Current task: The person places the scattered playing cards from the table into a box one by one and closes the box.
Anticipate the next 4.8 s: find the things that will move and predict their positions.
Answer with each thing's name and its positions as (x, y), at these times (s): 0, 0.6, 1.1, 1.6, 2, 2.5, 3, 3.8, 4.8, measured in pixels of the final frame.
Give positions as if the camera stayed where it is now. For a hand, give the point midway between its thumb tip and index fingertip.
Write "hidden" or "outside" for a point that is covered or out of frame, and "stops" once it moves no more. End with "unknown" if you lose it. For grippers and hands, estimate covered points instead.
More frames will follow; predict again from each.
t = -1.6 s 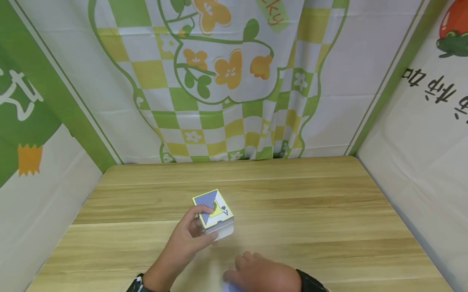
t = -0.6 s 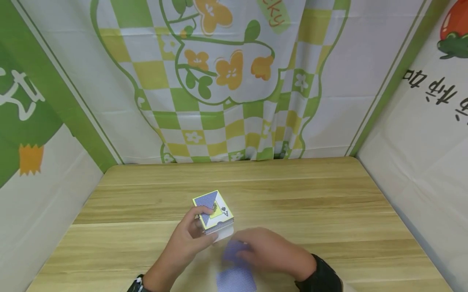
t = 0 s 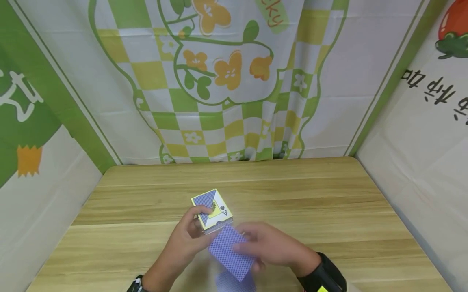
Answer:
blue-backed playing card: (233, 252) (232, 249) (226, 239) (224, 232) hidden hidden hidden hidden hidden
blue-backed playing card: (236, 283) (236, 283) (236, 283) (236, 283) (236, 283) (236, 283) (236, 283) (233, 284) (228, 291)
right hand: (227, 243) (227, 238) (227, 231) (231, 220) (230, 222) (229, 231) (224, 264) (226, 278) (221, 290)

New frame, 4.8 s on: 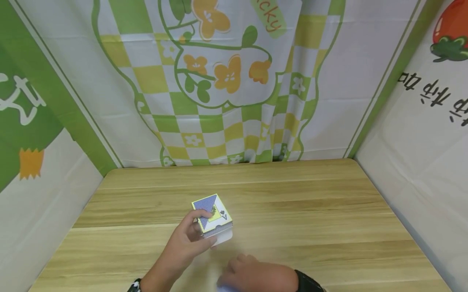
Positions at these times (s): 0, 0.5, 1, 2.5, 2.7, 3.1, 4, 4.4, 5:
blue-backed playing card: (228, 289) (228, 288) (227, 289) (250, 222) (249, 220) (251, 209) (223, 247) (222, 251) (223, 246)
right hand: (221, 291) (222, 289) (223, 290) (245, 220) (243, 213) (244, 204) (224, 255) (225, 260) (227, 251)

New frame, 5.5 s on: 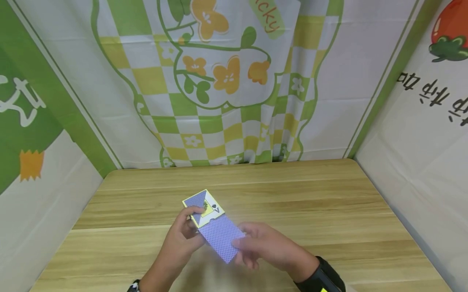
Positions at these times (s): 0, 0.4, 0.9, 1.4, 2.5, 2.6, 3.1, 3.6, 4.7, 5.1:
blue and yellow playing card box: (204, 209) (202, 209) (200, 208) (211, 213) (223, 222) (224, 223) (231, 229) (237, 256) (234, 240) (233, 242)
left hand: (200, 221) (199, 220) (199, 220) (208, 225) (220, 234) (223, 236) (221, 234) (229, 239) (226, 230) (227, 231)
right hand: (225, 239) (225, 234) (225, 232) (225, 231) (230, 228) (230, 227) (236, 227) (230, 237) (233, 216) (231, 219)

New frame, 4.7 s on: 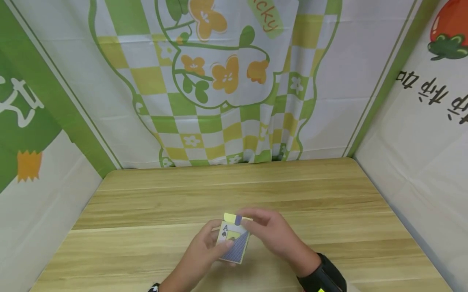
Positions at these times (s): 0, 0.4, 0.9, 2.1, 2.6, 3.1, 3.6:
blue and yellow playing card box: (233, 240) (233, 241) (232, 241) (239, 250) (238, 246) (254, 218) (265, 191)
left hand: (226, 230) (226, 230) (225, 229) (228, 242) (228, 256) (243, 228) (256, 196)
right hand: (232, 216) (230, 218) (227, 223) (233, 239) (230, 253) (248, 228) (260, 198)

